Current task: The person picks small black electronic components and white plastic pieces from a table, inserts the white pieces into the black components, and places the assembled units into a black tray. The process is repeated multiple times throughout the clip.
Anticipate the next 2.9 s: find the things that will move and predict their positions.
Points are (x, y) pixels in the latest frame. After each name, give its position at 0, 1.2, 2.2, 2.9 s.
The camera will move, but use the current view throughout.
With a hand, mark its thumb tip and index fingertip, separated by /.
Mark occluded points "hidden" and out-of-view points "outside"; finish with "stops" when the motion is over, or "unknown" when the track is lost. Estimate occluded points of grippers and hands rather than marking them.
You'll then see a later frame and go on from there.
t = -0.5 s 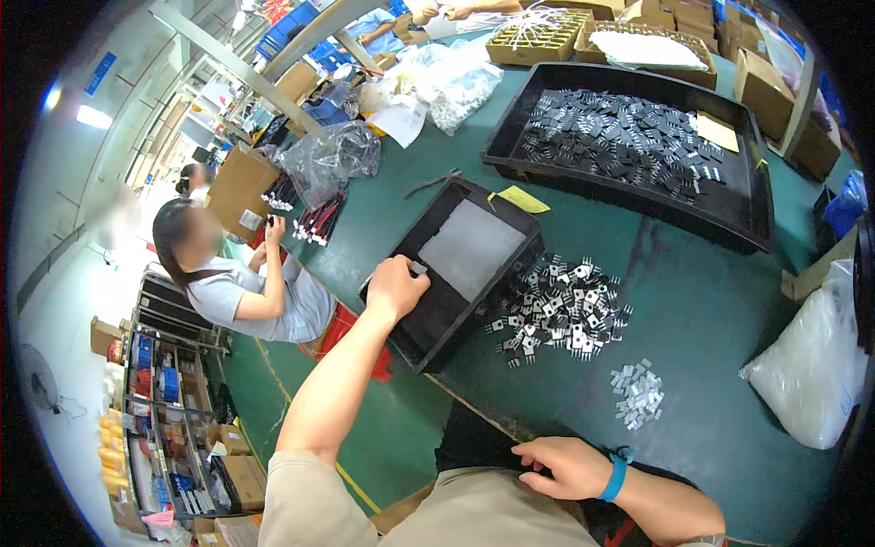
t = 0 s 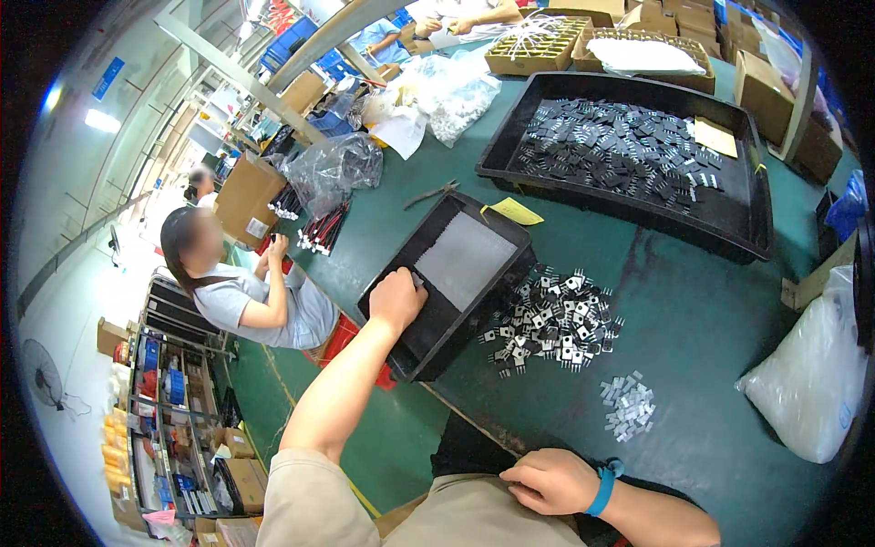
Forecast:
left hand: (420, 289)/(404, 284) (418, 284)/(406, 291) (422, 281)/(417, 296) (418, 285)/(418, 293)

